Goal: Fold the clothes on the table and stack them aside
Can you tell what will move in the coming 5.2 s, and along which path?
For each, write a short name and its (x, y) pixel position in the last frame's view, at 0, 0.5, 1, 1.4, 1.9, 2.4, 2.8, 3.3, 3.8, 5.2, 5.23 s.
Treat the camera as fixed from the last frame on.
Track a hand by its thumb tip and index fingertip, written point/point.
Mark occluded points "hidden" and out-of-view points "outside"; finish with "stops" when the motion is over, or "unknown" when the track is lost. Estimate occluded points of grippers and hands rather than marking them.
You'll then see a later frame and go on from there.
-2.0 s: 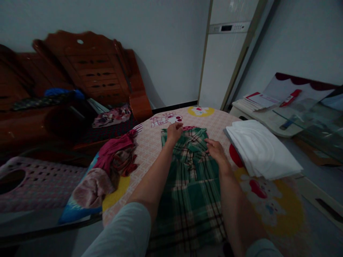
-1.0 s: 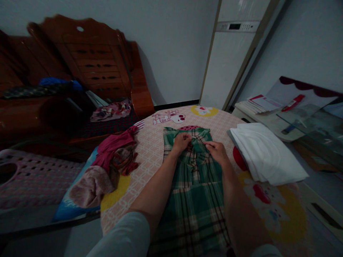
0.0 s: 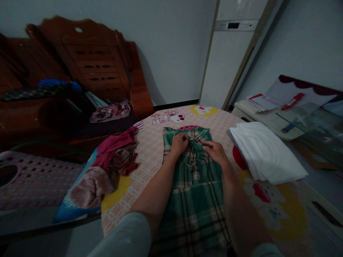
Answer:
left hand: (186, 140)/(188, 140) (183, 139)/(185, 138) (195, 155)/(198, 154) (197, 159)/(196, 159) (196, 164)/(196, 166) (182, 125)/(180, 120) (171, 178)/(173, 175) (176, 194)/(176, 187) (176, 195)/(176, 188) (184, 189)/(192, 182) (184, 186)/(192, 178)
right hand: (204, 147)/(201, 143) (206, 146)/(201, 143) (206, 146)/(201, 143) (206, 146)/(201, 143) (199, 151)/(196, 147) (214, 138)/(209, 132) (226, 150)/(221, 148) (212, 183)/(206, 177) (213, 184)/(208, 180) (211, 183)/(204, 181) (210, 180)/(204, 178)

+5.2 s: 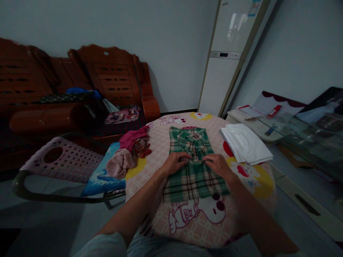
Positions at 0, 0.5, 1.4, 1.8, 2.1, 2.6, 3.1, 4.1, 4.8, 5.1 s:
green plaid shirt: (193, 164) (193, 151) (191, 150) (191, 151) (190, 150) (190, 151) (190, 150) (189, 150) (191, 148) (191, 148)
left hand: (186, 163)/(192, 158) (185, 134)/(190, 126) (187, 138)/(190, 133) (186, 145)/(188, 139) (169, 135)/(170, 135) (172, 134)/(173, 134) (173, 136)/(173, 136) (171, 136)/(170, 129) (167, 158)/(167, 162) (172, 161)/(168, 164)

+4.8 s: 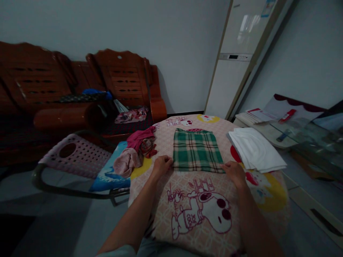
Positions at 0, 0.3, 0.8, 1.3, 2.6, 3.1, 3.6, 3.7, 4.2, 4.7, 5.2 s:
green plaid shirt: (197, 151) (197, 150) (197, 150) (197, 150) (197, 151) (196, 154) (196, 155) (197, 155) (197, 153) (198, 155) (199, 159)
left hand: (172, 159)/(172, 163) (177, 163)/(173, 166) (178, 161)/(176, 162) (176, 160)/(174, 162) (191, 156)/(192, 147) unknown
right hand: (222, 164)/(224, 169) (223, 166)/(225, 170) (223, 163)/(225, 163) (223, 164)/(222, 162) (204, 162)/(202, 156) (212, 132)/(213, 130) (208, 131)/(209, 130) (208, 132)/(209, 130) (210, 133)/(211, 130) (225, 149)/(225, 147) (225, 159)/(224, 161)

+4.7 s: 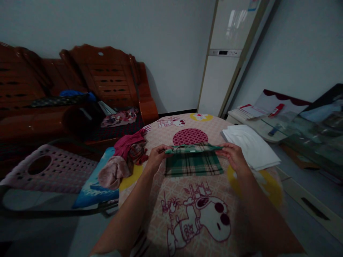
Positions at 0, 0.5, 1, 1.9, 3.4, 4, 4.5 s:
left hand: (172, 153)/(171, 151) (168, 164)/(168, 165) (158, 160)/(162, 158) (167, 148)/(167, 151) (171, 148)/(170, 146) (170, 150)/(167, 152) (171, 150)/(167, 151)
right hand: (220, 149)/(220, 147) (220, 160)/(220, 161) (222, 161)/(219, 163) (213, 147)/(213, 151) stops

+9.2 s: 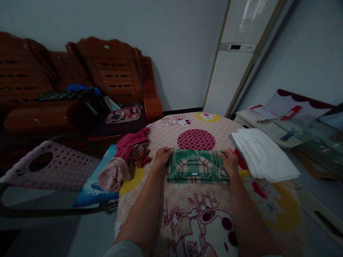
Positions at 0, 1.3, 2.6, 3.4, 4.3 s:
green plaid shirt: (197, 166) (197, 166) (224, 154) (266, 154) (267, 155)
left hand: (174, 151)/(171, 154) (174, 150)/(172, 153) (200, 128)/(197, 127) unknown
right hand: (220, 152)/(222, 154) (220, 152)/(222, 154) (255, 159)/(259, 159) (297, 168)/(301, 169) (210, 164)/(209, 157)

